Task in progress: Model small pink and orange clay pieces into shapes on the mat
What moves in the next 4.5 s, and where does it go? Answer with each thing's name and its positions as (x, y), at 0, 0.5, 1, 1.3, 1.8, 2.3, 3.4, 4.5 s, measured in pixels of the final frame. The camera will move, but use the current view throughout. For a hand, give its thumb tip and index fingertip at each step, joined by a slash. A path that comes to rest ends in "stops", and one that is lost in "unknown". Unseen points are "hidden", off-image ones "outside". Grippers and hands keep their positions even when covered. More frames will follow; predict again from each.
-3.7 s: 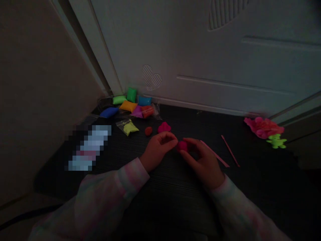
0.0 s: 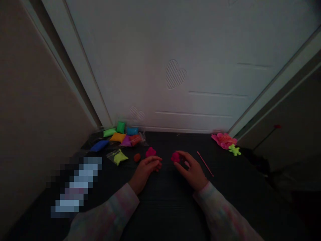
small magenta clay piece: (175, 157) (212, 146) (207, 140) (207, 139) (208, 140) stops
larger magenta clay lump: (150, 153) (150, 153) (150, 153) (150, 153) (150, 153) (150, 153) (153, 150) (163, 159)
left hand: (160, 161)/(162, 160) (160, 161)/(162, 161) (160, 162)/(163, 162) (160, 162)/(163, 162) (161, 162)/(163, 162) (174, 170)/(176, 170) (153, 156)/(155, 155) (162, 160)/(163, 154)
right hand: (176, 164)/(176, 153) (208, 149)/(211, 143) (205, 143)/(207, 140) (205, 142)/(207, 138) (206, 142)/(208, 137) (213, 143)/(213, 139) (185, 159)/(181, 154) (166, 164)/(162, 155)

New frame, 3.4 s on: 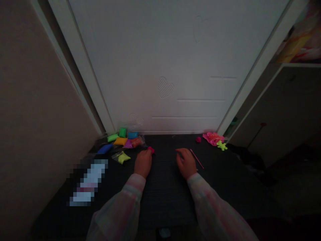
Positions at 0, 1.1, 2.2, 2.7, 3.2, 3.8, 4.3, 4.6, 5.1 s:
larger magenta clay lump: (151, 150) (161, 156) (156, 157) (159, 160) (154, 163) (152, 162) (151, 161) stops
left hand: (152, 155)/(154, 154) (160, 157)/(160, 152) (162, 160)/(159, 148) (166, 162)/(160, 161) (157, 158)/(158, 153) (149, 147)/(154, 156) (144, 147)/(155, 149) (148, 148)/(159, 150) (151, 150)/(156, 152)
right hand: (179, 155)/(175, 151) (163, 160)/(160, 153) (161, 158)/(160, 159) (164, 154)/(163, 158) (164, 155)/(165, 156) (152, 167)/(149, 156) (155, 154)/(151, 151) (157, 149)/(157, 157) (151, 156)/(150, 145)

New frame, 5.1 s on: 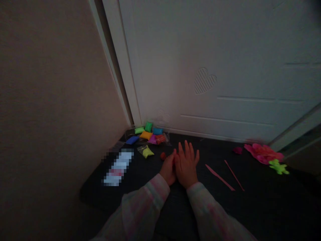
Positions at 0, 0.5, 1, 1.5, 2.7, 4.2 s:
larger magenta clay lump: (175, 159) (173, 160) hidden hidden hidden (191, 152)
orange clay ball: (163, 156) (163, 156) (163, 156) (163, 156) (163, 156) (171, 159)
right hand: (176, 157)/(176, 145) (172, 163)/(175, 148) (175, 159)/(173, 150) (191, 149)/(189, 159) (173, 160)/(170, 155) (186, 151)/(186, 144)

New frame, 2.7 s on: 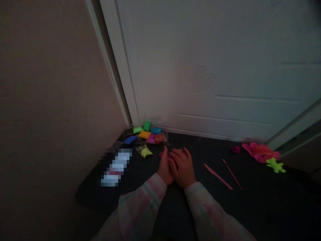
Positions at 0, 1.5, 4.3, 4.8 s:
orange clay ball: (161, 155) (170, 159) hidden hidden
left hand: (169, 146)/(181, 152) (172, 158)/(173, 159) unknown
right hand: (171, 160)/(169, 155) (185, 150)/(185, 143) (143, 219)/(139, 175) (158, 239)/(155, 175)

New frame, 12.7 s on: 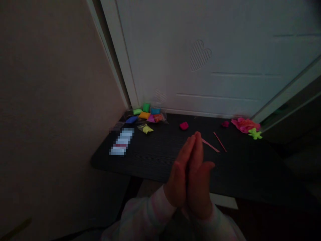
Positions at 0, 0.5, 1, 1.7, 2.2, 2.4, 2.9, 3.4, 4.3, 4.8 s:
orange clay ball: hidden (167, 155) (179, 136) (182, 139) stops
left hand: (175, 159)/(192, 141) (152, 136)/(166, 125) (183, 138)/(184, 139) (185, 142)/(187, 143) (185, 143)/(188, 144) (186, 143)/(189, 145) (185, 143)/(190, 144) (185, 142)/(188, 143) (185, 139)/(185, 136) (184, 138)/(186, 137)
right hand: (183, 160)/(196, 137) (168, 164)/(170, 145) (180, 142)/(179, 133) (181, 144)/(178, 137) (181, 144)/(178, 138) (181, 145)/(178, 138) (181, 144)/(179, 138) (181, 144)/(179, 138) (183, 142)/(182, 135) (182, 142)/(181, 135)

